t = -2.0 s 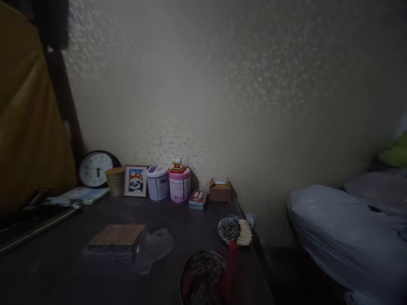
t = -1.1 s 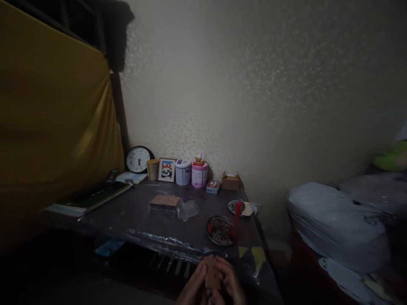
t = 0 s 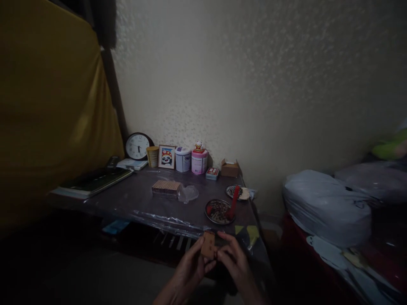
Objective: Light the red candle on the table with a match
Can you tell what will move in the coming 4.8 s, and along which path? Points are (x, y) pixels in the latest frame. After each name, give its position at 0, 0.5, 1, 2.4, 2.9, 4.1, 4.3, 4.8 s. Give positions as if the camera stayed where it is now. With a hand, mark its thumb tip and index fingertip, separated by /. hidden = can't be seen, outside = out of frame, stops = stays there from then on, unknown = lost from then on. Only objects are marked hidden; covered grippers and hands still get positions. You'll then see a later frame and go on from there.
small brown matchbox: (208, 246) (215, 259) (213, 260) (212, 265) (212, 264) (215, 268) stops
left hand: (204, 239)/(212, 238) (211, 246)/(220, 246) (211, 248)/(221, 252) (212, 250)/(221, 253) (212, 250)/(220, 253) (205, 280)/(222, 255) (204, 283)/(221, 257) (207, 282)/(223, 259)
right hand: (218, 250)/(218, 237) (223, 246)/(222, 251) (223, 250)/(217, 251) (221, 253)/(219, 261) (221, 254)/(220, 261) (225, 257)/(224, 263) stops

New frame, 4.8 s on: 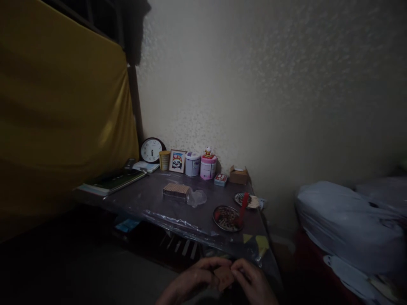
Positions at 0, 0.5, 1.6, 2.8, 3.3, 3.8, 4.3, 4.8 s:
small brown matchbox: (224, 277) (225, 281) (227, 286) (226, 281) (225, 274) (221, 262) (220, 254) (221, 252)
wooden matchstick: hidden hidden hidden (237, 271) (246, 255) (252, 251) (244, 251) (233, 251)
left hand: (214, 288)/(230, 267) (213, 293)/(230, 267) (218, 296)/(231, 273) (219, 292)/(229, 264) (218, 289)/(227, 254) (218, 270)/(223, 249) (219, 259)/(222, 247) (220, 254)/(221, 248)
right hand: (233, 268)/(232, 276) (234, 272)/(234, 279) (235, 278)/(235, 283) (240, 271)/(240, 277) (249, 259)/(244, 256) (249, 258)/(249, 253) (248, 250)/(247, 249) (241, 256)/(236, 254)

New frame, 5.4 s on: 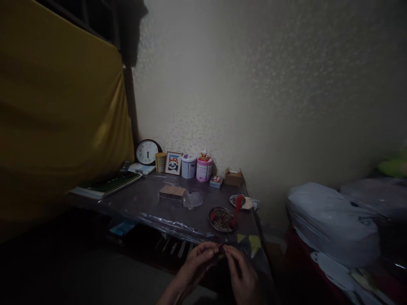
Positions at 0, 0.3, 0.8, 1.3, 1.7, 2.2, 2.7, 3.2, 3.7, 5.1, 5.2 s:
small brown matchbox: (216, 252) (217, 252) (217, 252) (216, 253) (216, 249) (219, 245) (219, 246) (221, 248) (211, 241) (205, 241) (205, 241)
wooden matchstick: (225, 248) (225, 249) (223, 248) (224, 248) (231, 243) (230, 245) (236, 242) (242, 245) (251, 234) (252, 217) (252, 216)
left hand: (213, 252)/(216, 246) (213, 253)/(215, 248) (213, 253)/(215, 247) (213, 251)/(215, 246) (214, 248)/(215, 244) (218, 246)/(218, 242) (218, 247)/(217, 241) (219, 247)/(218, 241) (210, 241)/(210, 238) (204, 241)/(205, 240) (204, 241)/(205, 240)
right hand: (230, 257)/(224, 250) (229, 257)/(224, 251) (229, 258)/(223, 252) (228, 257)/(223, 252) (235, 253)/(230, 247) (239, 253)/(232, 249) (243, 251)/(238, 246) (245, 249)/(239, 245) (257, 238)/(255, 237) (259, 220)/(257, 219) (259, 218)/(257, 218)

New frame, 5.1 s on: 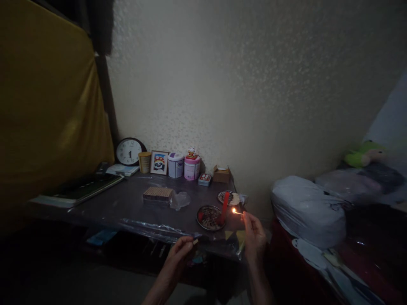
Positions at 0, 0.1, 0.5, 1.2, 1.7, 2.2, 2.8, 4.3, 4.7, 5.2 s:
wooden matchstick: (238, 213) (238, 212) (238, 207) (237, 196) (234, 193) (233, 193) (233, 193) (242, 191) (261, 198) (264, 209)
right hand: (245, 215)/(244, 215) (245, 214)/(243, 214) (245, 210)/(245, 209) (243, 199)/(243, 199) (240, 196)/(239, 197) (239, 196)/(238, 196) (239, 195)/(238, 196) (249, 195)/(250, 195) (279, 199)/(282, 203) (268, 212)/(270, 213)

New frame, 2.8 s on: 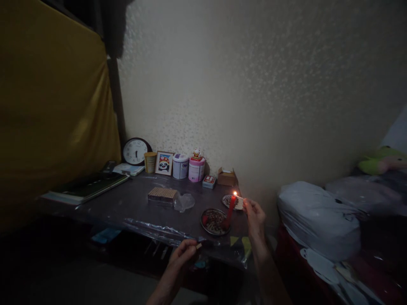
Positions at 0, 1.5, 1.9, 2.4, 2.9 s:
wooden matchstick: (240, 197) (250, 196) (270, 205) (272, 216) (277, 207)
right hand: (246, 200)/(245, 201) (257, 200)/(258, 201) (291, 207)/(294, 211) (277, 220)/(279, 220) (284, 214)/(280, 215)

